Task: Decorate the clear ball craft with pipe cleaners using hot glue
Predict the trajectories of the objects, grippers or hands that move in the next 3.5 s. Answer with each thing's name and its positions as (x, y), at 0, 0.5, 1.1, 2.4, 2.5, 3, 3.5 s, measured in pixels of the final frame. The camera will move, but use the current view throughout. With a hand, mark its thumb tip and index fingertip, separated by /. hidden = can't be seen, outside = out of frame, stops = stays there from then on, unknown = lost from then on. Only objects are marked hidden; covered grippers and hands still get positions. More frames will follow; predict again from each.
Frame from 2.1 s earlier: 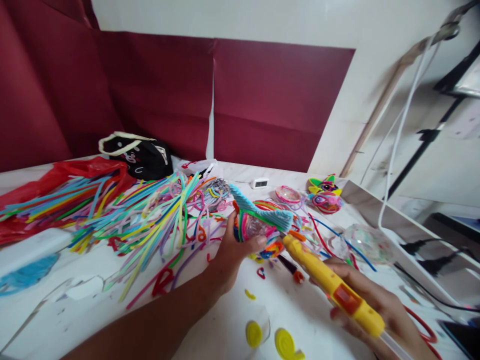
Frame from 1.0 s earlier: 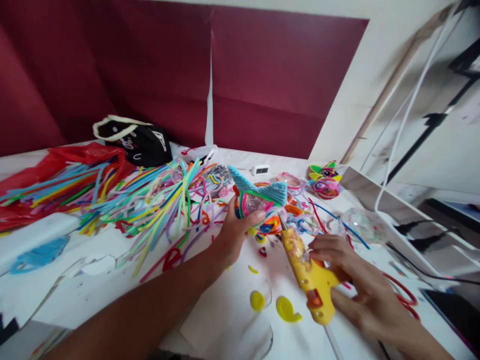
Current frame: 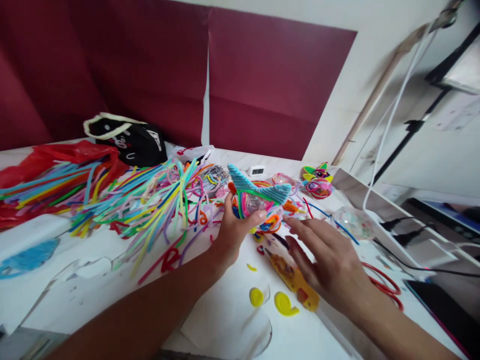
left hand: (266, 210)/(244, 188) (267, 211)/(243, 187) (267, 212)/(241, 189) (273, 215)/(249, 194) (272, 214)/(248, 195) stops
right hand: (291, 243)/(285, 223) (280, 234)/(273, 215) (279, 237)/(273, 215) (285, 239)/(275, 217) (284, 240)/(274, 218) (283, 242)/(273, 220) (279, 243)/(271, 220)

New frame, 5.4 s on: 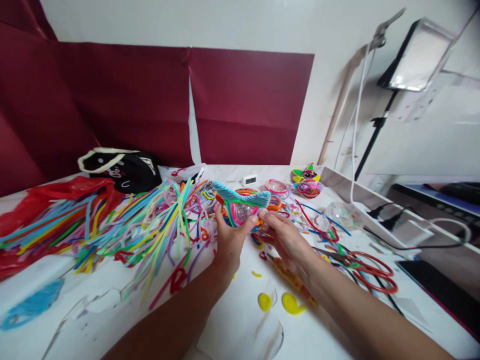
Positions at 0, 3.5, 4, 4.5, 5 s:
clear ball craft with colorful pipe cleaners and blue crest: (241, 208) (246, 214) (247, 214) (250, 216) (263, 212)
right hand: (257, 210)/(262, 223) (259, 219)/(265, 221) (260, 219)/(266, 221) (262, 219)/(266, 221) (277, 211)/(272, 211)

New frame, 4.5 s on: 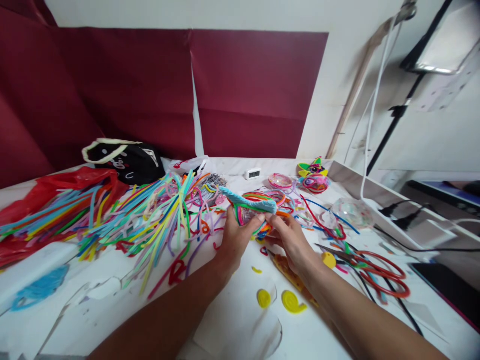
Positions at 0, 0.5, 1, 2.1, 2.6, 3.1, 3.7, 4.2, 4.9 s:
clear ball craft with colorful pipe cleaners and blue crest: (251, 210) (265, 206) (270, 202) (273, 205) (272, 205) (272, 208) (269, 208) (270, 205) (271, 210)
left hand: (262, 213)/(249, 203) (256, 209)/(253, 199) (259, 210)/(257, 198) (258, 212)/(254, 205) (258, 211)/(253, 206) (255, 211)/(252, 207) stops
right hand: (264, 213)/(269, 216) (279, 206)/(275, 205) (283, 203)/(276, 200) (285, 206)/(276, 202) (286, 207)/(276, 200) (283, 207)/(276, 200) (282, 209)/(276, 206) (283, 207)/(278, 208) (283, 208)/(277, 203)

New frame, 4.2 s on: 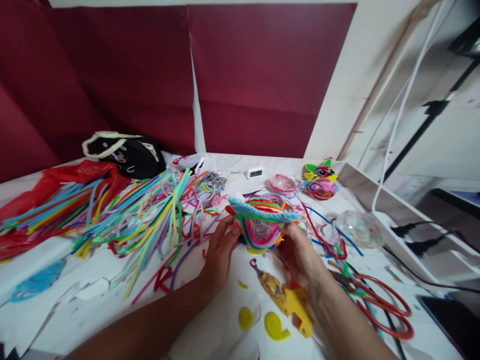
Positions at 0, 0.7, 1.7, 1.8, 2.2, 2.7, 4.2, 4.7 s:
right hand: (275, 224)/(272, 222) (276, 225)/(271, 216) (277, 228)/(272, 209) (277, 227)/(271, 208) (276, 226)/(273, 205) (276, 226)/(272, 206) (276, 225)/(273, 218) (278, 227)/(279, 222)

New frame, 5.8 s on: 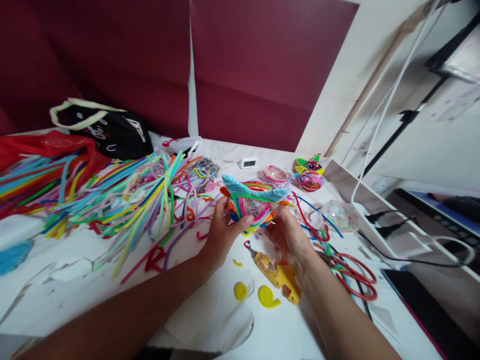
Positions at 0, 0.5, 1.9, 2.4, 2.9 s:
clear ball craft with colorful pipe cleaners and blue crest: (253, 204) (252, 205) (228, 194) (228, 194) (232, 194)
left hand: (252, 217)/(237, 199) (253, 217)/(238, 200) (238, 201)/(231, 196) (239, 201)/(230, 193) (243, 203)/(234, 194)
right hand: (269, 203)/(264, 202) (266, 204)/(265, 207) (287, 285)/(280, 270) (305, 297)/(285, 265) (319, 293)/(285, 262)

